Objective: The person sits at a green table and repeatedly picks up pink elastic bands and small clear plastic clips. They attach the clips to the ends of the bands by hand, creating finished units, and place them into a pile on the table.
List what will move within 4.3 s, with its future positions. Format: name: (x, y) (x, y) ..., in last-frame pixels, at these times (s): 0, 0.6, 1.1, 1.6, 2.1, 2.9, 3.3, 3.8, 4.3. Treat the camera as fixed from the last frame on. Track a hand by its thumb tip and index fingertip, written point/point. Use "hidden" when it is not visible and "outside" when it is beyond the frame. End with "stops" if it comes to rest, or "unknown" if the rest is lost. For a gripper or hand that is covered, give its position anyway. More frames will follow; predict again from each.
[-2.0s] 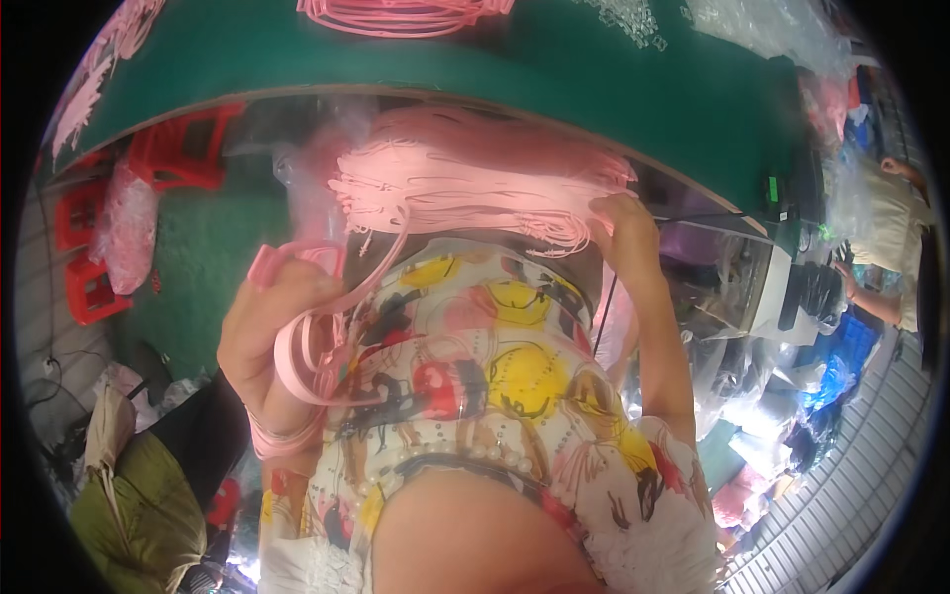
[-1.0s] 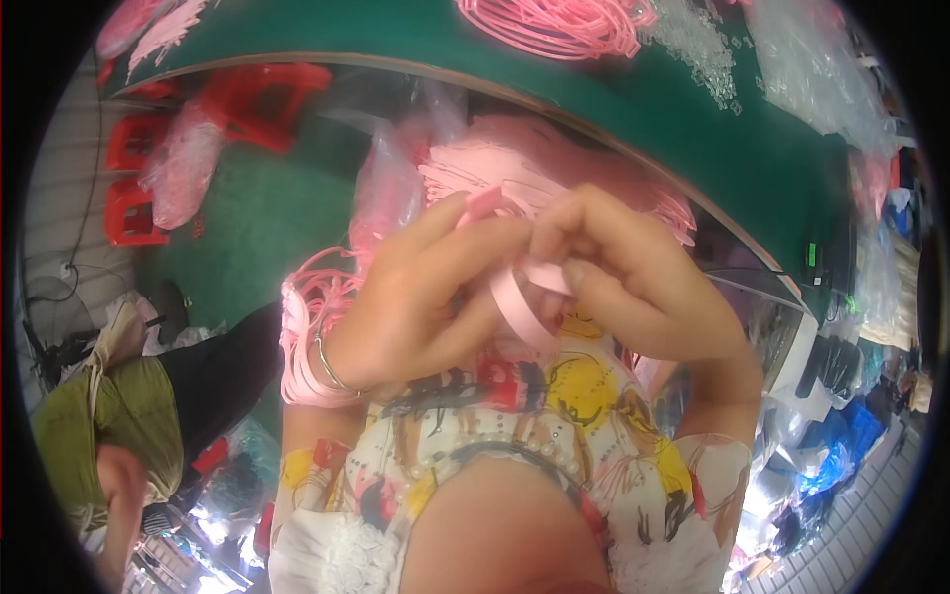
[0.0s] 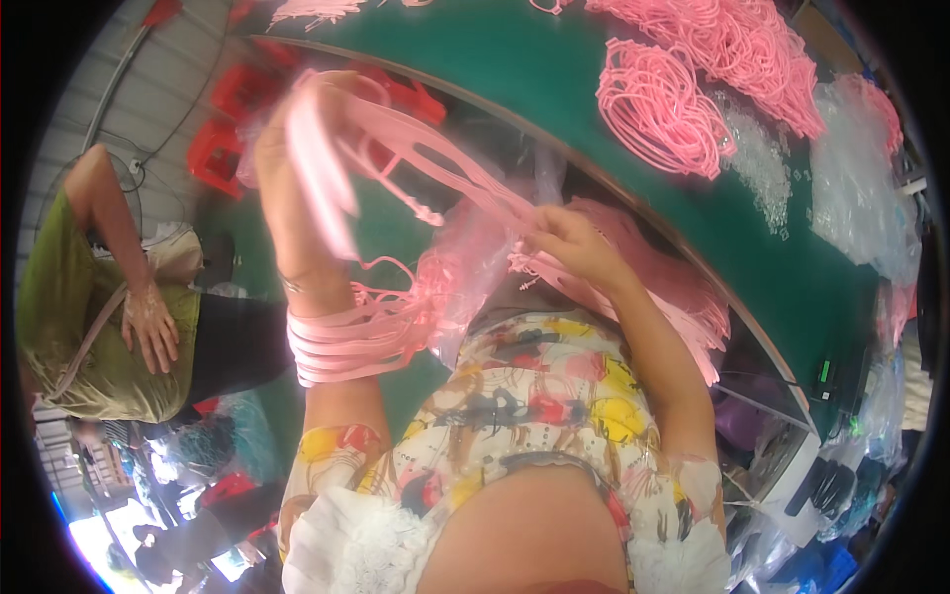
pink elastic band: (416, 146) (602, 286) hidden hidden hidden hidden hidden hidden hidden
pink elastic loop: hidden hidden (452, 190) (461, 183) (600, 302) (605, 320) (606, 325) (609, 332) (616, 323)
pale pink elastic band: hidden hidden hidden (711, 386) (646, 316) (631, 322) (630, 324) (628, 321) (631, 312)
left hand: (331, 92)/(355, 81) (503, 220)/(498, 221) (444, 183)/(435, 164) (442, 184)/(457, 173) (594, 267)/(607, 280) (593, 301)/(607, 314) (599, 309)/(608, 324) (605, 310)/(615, 321) (620, 310)/(623, 313)
right hand: (528, 242)/(518, 225) (702, 367)/(702, 356) (703, 369)/(707, 360) (716, 382)/(707, 369) (652, 322)/(639, 313) (642, 313)/(633, 320) (642, 314)/(631, 321) (636, 317)/(627, 325) (631, 314)/(641, 305)

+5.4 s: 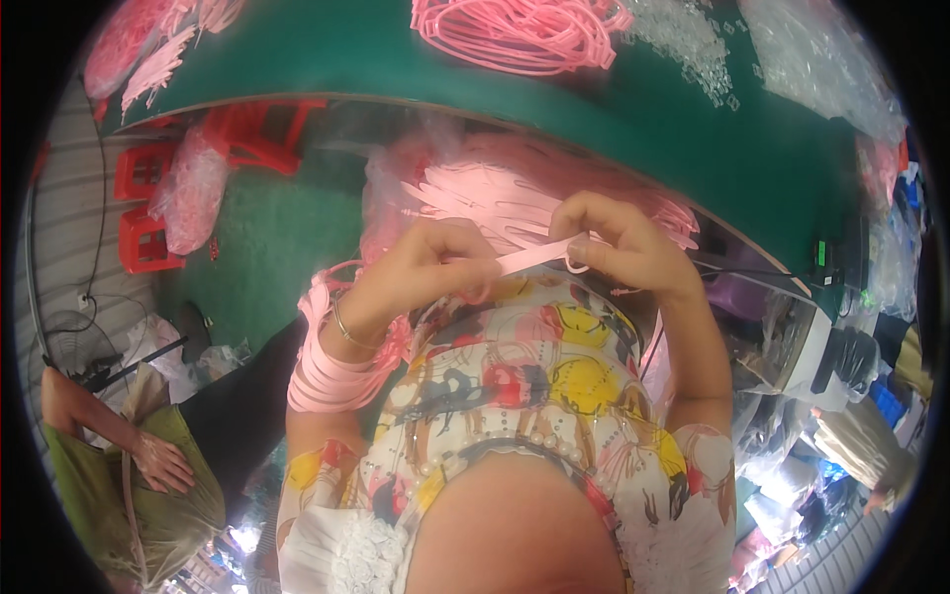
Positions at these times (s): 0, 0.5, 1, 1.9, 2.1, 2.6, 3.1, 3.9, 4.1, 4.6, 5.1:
pink elastic loop: (478, 293) (472, 308) (476, 313) (534, 319) (530, 320) (527, 311) hidden hidden hidden hidden hidden
pale pink elastic band: (531, 257) (531, 270) (536, 274) (566, 309) (563, 312) (558, 298) (540, 294) (533, 314) (541, 293) (535, 275) (526, 246)
small clear plastic clip: hidden hidden hidden (713, 112) (703, 130) (632, 220) (531, 280) (529, 304) (535, 282) (536, 274) (527, 244)
left hand: (494, 266)/(492, 278) (484, 283)/(481, 297) (484, 295)/(481, 305) (532, 327)/(534, 324) (530, 328)/(533, 325) (529, 313)/(524, 319) (519, 305)/(517, 303) (502, 308)/(509, 319) (515, 281)/(524, 276) (523, 278)/(529, 261) (514, 252)/(519, 246)
right hand: (571, 254)/(559, 240) (579, 260)/(568, 239) (579, 261)/(570, 244) (715, 118)/(720, 112) (710, 135)/(713, 128) (639, 201)/(633, 186) (548, 279)/(543, 266) (545, 308)/(529, 296) (551, 286)/(540, 277) (549, 273)/(543, 279) (538, 242)/(539, 234)

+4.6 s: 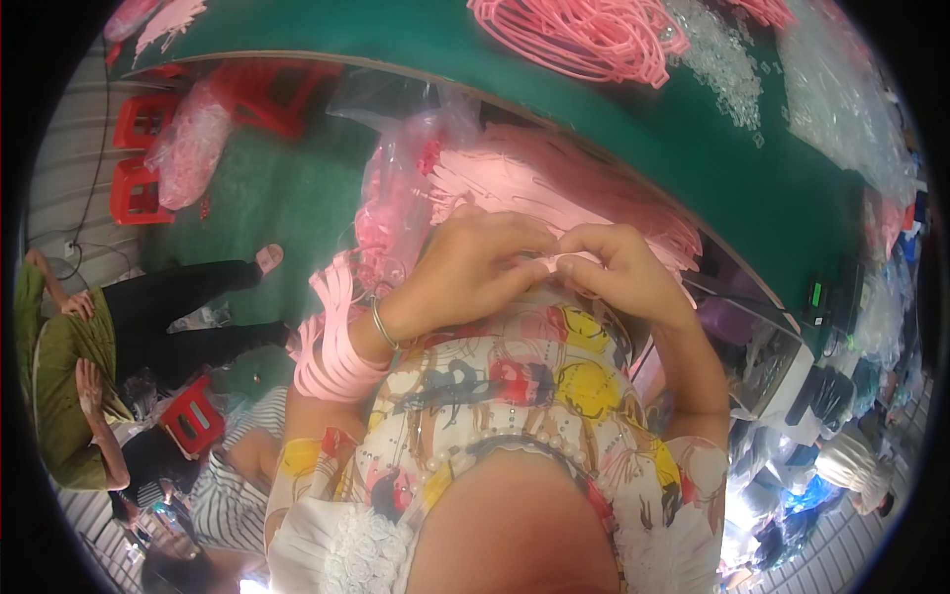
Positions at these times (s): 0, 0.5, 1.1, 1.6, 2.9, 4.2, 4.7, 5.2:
pink elastic loop: hidden hidden hidden hidden (522, 213) (562, 238) (601, 240) (597, 242)
pale pink elastic band: (551, 263) (546, 234) (563, 254) (543, 263) hidden hidden hidden hidden
small clear plastic clip: (552, 263) (548, 233) (542, 251) hidden hidden hidden hidden hidden
left hand: (541, 264)/(548, 249) (534, 238)/(539, 233) (535, 261)/(530, 250) (524, 268)/(525, 257) (476, 208)/(472, 197) (504, 182)/(535, 190) (531, 202)/(567, 210) (539, 205)/(570, 208)
right hand: (564, 263)/(556, 268) (559, 232)/(561, 225) (565, 261)/(565, 249) (556, 255)/(554, 276) (598, 245)/(585, 236) (587, 282)/(612, 214) (592, 295)/(623, 188) (593, 298)/(612, 189)

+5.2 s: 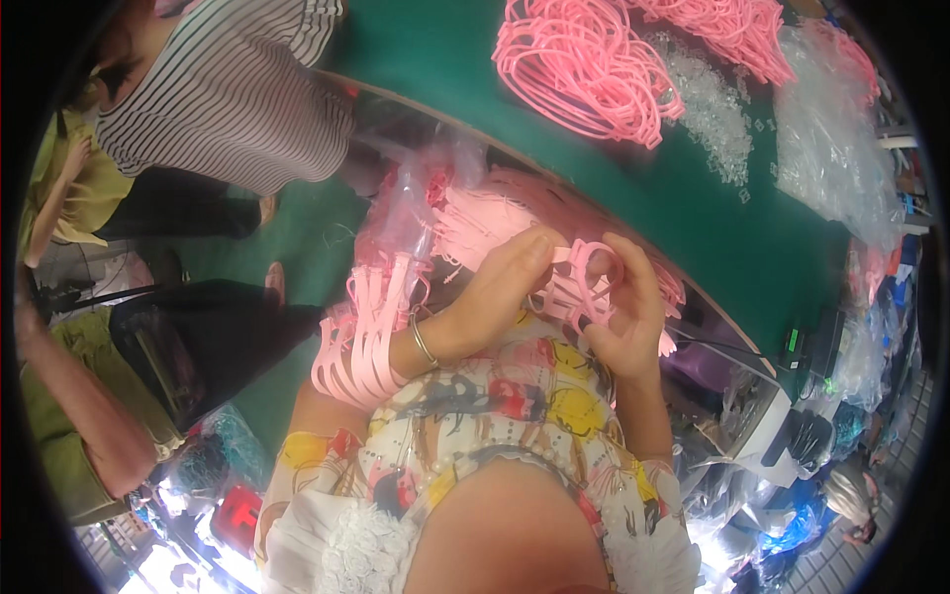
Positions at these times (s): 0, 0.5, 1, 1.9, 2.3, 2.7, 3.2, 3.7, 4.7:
pink elastic loop: (589, 279) (580, 277) (589, 287) (618, 316) (629, 319) (628, 321) (609, 320) (594, 321) (588, 325)
left hand: (542, 242)/(567, 248) (565, 257)/(562, 257) (543, 240)/(553, 257) (589, 307)/(580, 310) (639, 269)/(615, 292) (636, 269)/(616, 296) (651, 240)/(648, 226) (703, 139)/(713, 107) (647, 207)/(661, 205)
right hand: (581, 329)/(606, 233) (572, 315)/(594, 235) (588, 308)/(591, 263) (631, 326)/(628, 328) (650, 336)/(650, 342) (649, 339)/(646, 347) (631, 335)/(630, 335) (618, 339)/(617, 338) (611, 343)/(608, 340)

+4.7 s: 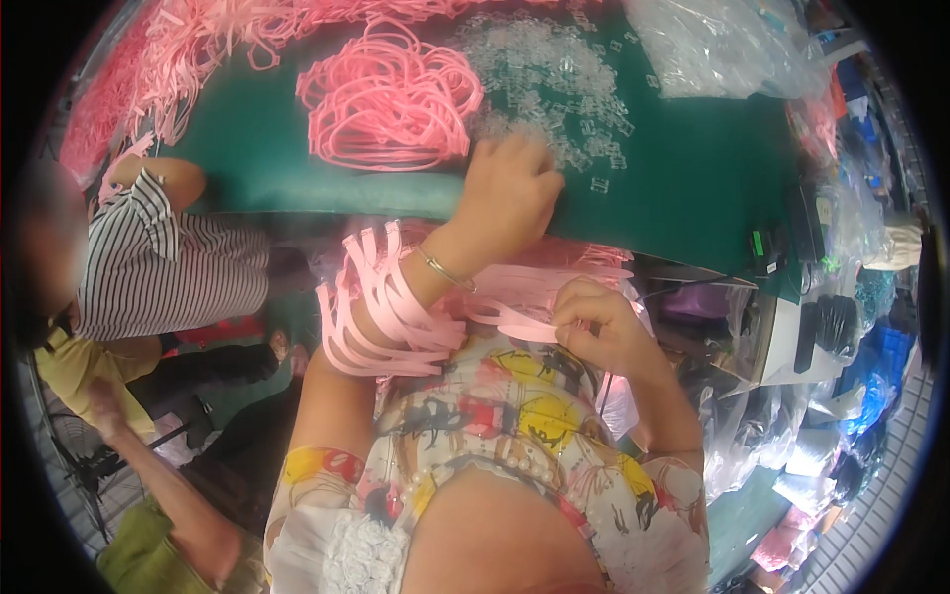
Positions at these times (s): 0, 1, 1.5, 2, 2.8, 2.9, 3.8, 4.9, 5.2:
pink elastic loop: (531, 328) (528, 328) (530, 331) (528, 332) (525, 334) (531, 342) (521, 323) (502, 353) (495, 328)
small clear plastic clip: hidden (547, 286) (536, 318) (530, 323) (519, 332) (526, 338) (509, 324) hidden hidden
left hand: (546, 193)/(557, 185) (534, 285)/(544, 277) (517, 317)/(525, 307) (516, 346)/(537, 329) (510, 339)/(514, 345) (519, 349)/(523, 355) (499, 320)/(512, 327) (490, 336)/(496, 347) (497, 331)/(500, 326)
right hand: (560, 335)/(557, 334) (557, 330)/(554, 330) (554, 324)/(558, 326) (552, 323)/(552, 324) (536, 330)/(534, 332) (540, 336)/(538, 333) (515, 335)/(510, 309) (517, 354)/(506, 345) (514, 327)/(510, 314)

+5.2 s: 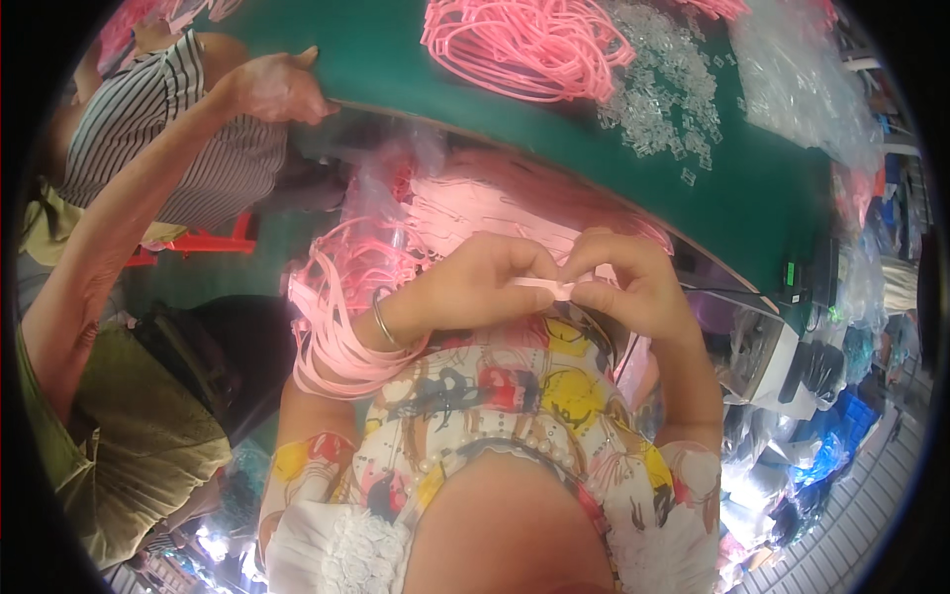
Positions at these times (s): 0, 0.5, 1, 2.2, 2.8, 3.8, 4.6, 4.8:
pink elastic loop: (552, 288) (512, 223) (455, 217) hidden hidden hidden hidden hidden
pink elastic loop: hidden hidden hidden (572, 84) (575, 110) (532, 306) (591, 330) (578, 327)
left hand: (555, 292)/(556, 288) (485, 216)/(507, 213) (445, 184)/(478, 175) (528, 156)/(527, 121) (498, 145)/(476, 94) (522, 309)/(531, 291) (583, 326)/(590, 320) (574, 320)/(578, 315)
right hand: (574, 292)/(571, 277) (552, 243)/(559, 204) (467, 269)/(449, 247) (601, 89)/(614, 87) (615, 110)/(621, 116) (633, 280)/(640, 269) (621, 325)/(621, 304) (659, 364)/(646, 349)

